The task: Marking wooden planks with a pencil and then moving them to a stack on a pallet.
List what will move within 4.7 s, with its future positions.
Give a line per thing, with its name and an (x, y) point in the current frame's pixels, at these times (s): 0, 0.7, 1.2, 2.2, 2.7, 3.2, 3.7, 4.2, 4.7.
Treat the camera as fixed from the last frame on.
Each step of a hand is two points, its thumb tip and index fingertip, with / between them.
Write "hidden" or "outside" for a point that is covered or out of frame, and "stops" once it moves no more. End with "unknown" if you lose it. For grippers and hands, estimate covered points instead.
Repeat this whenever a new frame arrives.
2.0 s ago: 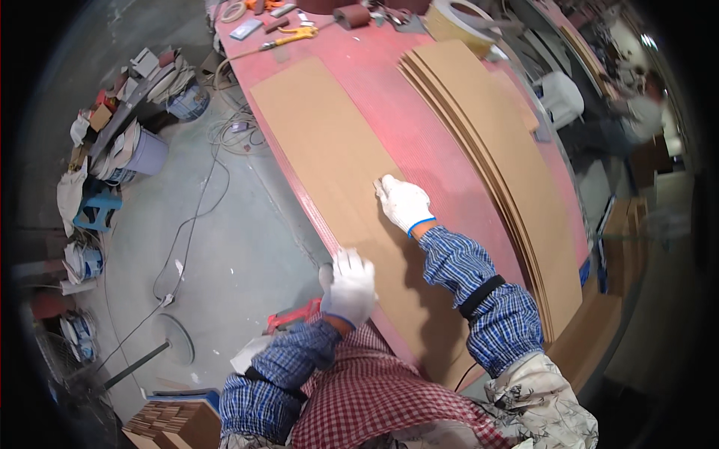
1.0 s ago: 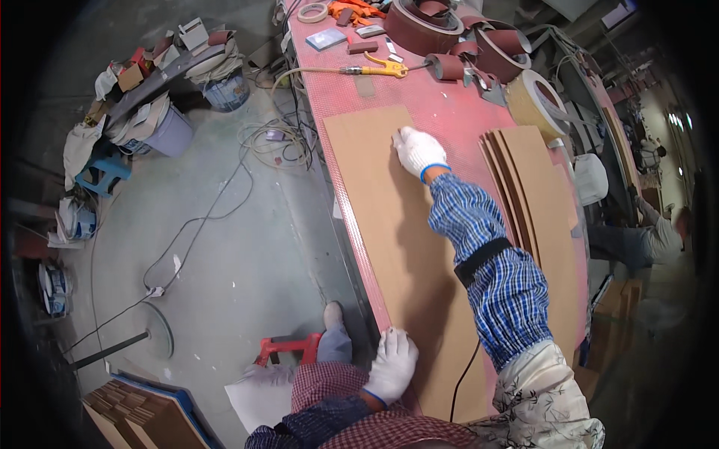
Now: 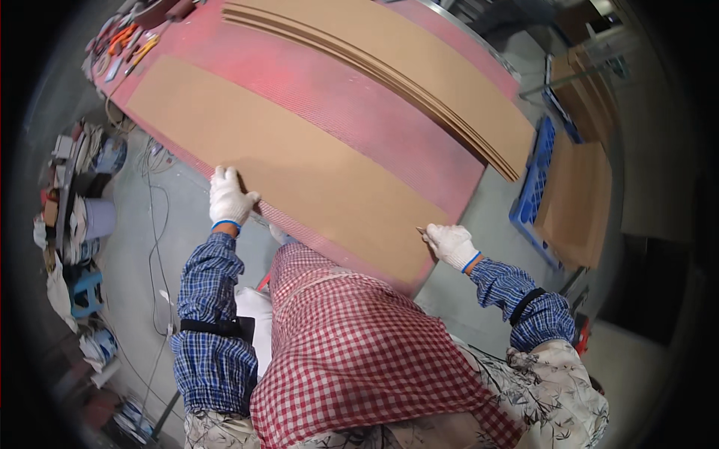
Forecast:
short pencil: (421, 230) (420, 229) (301, 147) (427, 246) (395, 224) (296, 159) (191, 96) (159, 77) (226, 120)
left hand: (254, 195)/(235, 173) (250, 198)/(232, 174) (257, 197)/(236, 172) (247, 195)/(227, 169) (252, 195)/(233, 173) (279, 210)/(252, 181) (294, 246)/(277, 207) (304, 258)/(284, 220) (289, 247)/(268, 208)
right hand: (426, 237)/(434, 235) (425, 235)/(431, 234) (306, 152)/(313, 149) (431, 256)/(441, 253) (401, 233)/(408, 230) (300, 164)/(309, 160) (190, 96)/(202, 92) (157, 76)/(170, 72) (226, 122)/(237, 115)

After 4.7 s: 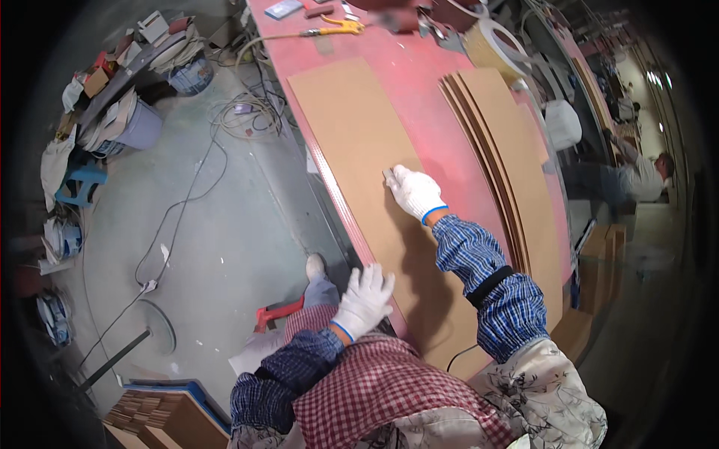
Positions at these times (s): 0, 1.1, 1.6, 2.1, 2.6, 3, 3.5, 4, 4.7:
short pencil: (386, 175) (444, 309) (433, 312) (432, 310) (433, 304) (436, 314) (434, 313) (435, 311) (388, 213)
left hand: (390, 310)/(390, 275) (349, 219)/(345, 187) (352, 223)/(348, 190) (351, 225)/(348, 193) (356, 227)/(351, 195) (352, 222)/(348, 190) (351, 222)/(346, 190) (355, 225)/(351, 195) (370, 250)/(367, 217)
right hand: (389, 180)/(397, 177) (444, 316)/(449, 316) (434, 317)/(439, 318) (434, 315)/(438, 317) (433, 310)/(437, 312) (438, 320)/(442, 321) (436, 319)/(440, 321) (434, 315)/(439, 316) (389, 219)/(394, 218)

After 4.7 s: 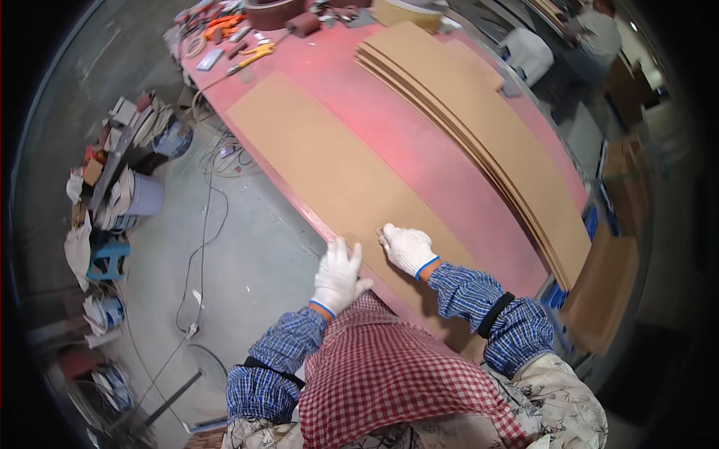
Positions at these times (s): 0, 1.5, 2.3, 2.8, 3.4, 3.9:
short pencil: (381, 233) (346, 184) (477, 341) (466, 345) (435, 310) (348, 216)
left hand: (368, 282)/(355, 245) (374, 288)/(370, 256) (345, 259)/(327, 229) (341, 257)/(324, 226) (351, 269)/(339, 235) (376, 310)/(375, 276)
right hand: (384, 240)/(391, 238) (348, 189)/(356, 184) (480, 348)/(483, 345) (467, 354)/(474, 353) (439, 318)/(444, 317) (350, 221)/(358, 221)

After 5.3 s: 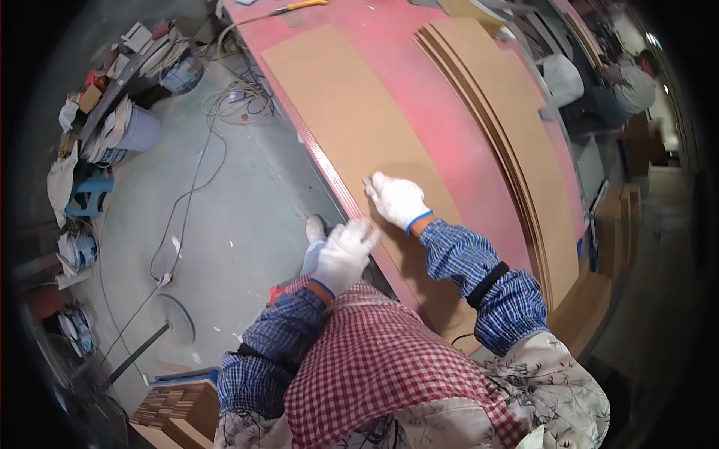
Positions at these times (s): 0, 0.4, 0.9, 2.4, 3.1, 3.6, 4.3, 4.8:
long tan wooden plank: (371, 157) (371, 157) (371, 157) (451, 169) (482, 125) (480, 110) stops
short pencil: (367, 183) (412, 241) (432, 250) hidden hidden hidden hidden hidden
small white and brown sanding block: hidden hidden (345, 165) (540, 237) (488, 255) (476, 219) (332, 83) hidden
left hand: (366, 258)/(375, 236) (337, 184)/(338, 160) (329, 163)/(324, 154) (392, 131)/(392, 133) (449, 115)/(448, 120) (466, 183)/(455, 187) (323, 92)/(321, 93) (319, 26)/(315, 29)
right hand: (369, 189)/(379, 188) (415, 246)/(421, 247) (433, 255)/(436, 258) (520, 212)/(512, 217) (471, 256)/(465, 254) (460, 217)/(458, 223) (405, 208)/(400, 210) (387, 220)/(383, 226)

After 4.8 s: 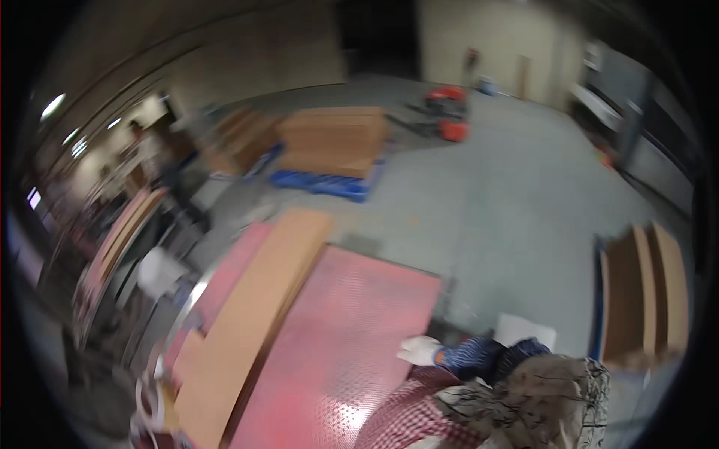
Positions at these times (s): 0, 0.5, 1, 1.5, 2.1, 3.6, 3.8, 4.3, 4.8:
long tan wooden plank: (249, 314) (249, 314) (249, 314) (249, 314) (249, 314) (272, 342) (290, 349) (298, 348) (298, 350)
stack of tan wooden planks: (254, 318) (254, 318) (254, 318) (254, 318) (254, 318) (295, 347) (312, 354) (320, 352) (320, 354)
left hand: outside (275, 415)/(277, 422) (335, 397)/(334, 394) (345, 402)/(345, 403) (236, 433)/(233, 444) (220, 440)/outside (237, 447)/outside (241, 440)/outside (250, 439)/outside
right hand: (401, 354)/(408, 351) (448, 361)/(450, 360) (449, 354)/(454, 352) (406, 269)/(410, 271) (341, 199)/(345, 199) (359, 192)/(362, 206) (373, 191)/(377, 204) (375, 186)/(380, 198) (373, 183)/(378, 195)

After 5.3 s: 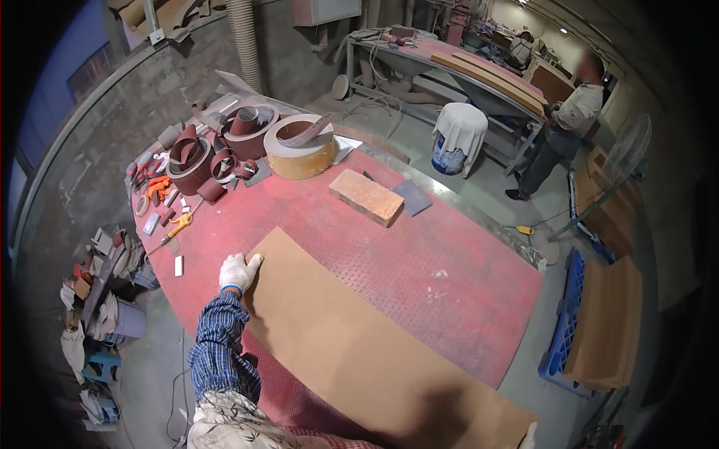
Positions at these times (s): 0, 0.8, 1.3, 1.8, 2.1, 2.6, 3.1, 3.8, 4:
long tan wooden plank: (371, 357) (354, 369) hidden hidden hidden hidden hidden hidden hidden
stack of tan wooden planks: (371, 361) (354, 374) (346, 361) (361, 355) (421, 392) (435, 411) (416, 390) (432, 410) (443, 441)
left hand: (260, 259)/(242, 262) (229, 281)/(224, 293) (189, 239)/(224, 233) (231, 228)/(243, 225) (231, 239)/(242, 228) (232, 225)/(241, 219) (248, 238)/(257, 232) (271, 242)/(282, 242) (289, 252)/(301, 253)
right hand: (553, 413)/(539, 412) (558, 408)/(545, 408) outside/(570, 440) outside/(567, 444) (563, 437)/(564, 429) (560, 442)/(558, 430) (547, 444)/(538, 437) outside outside

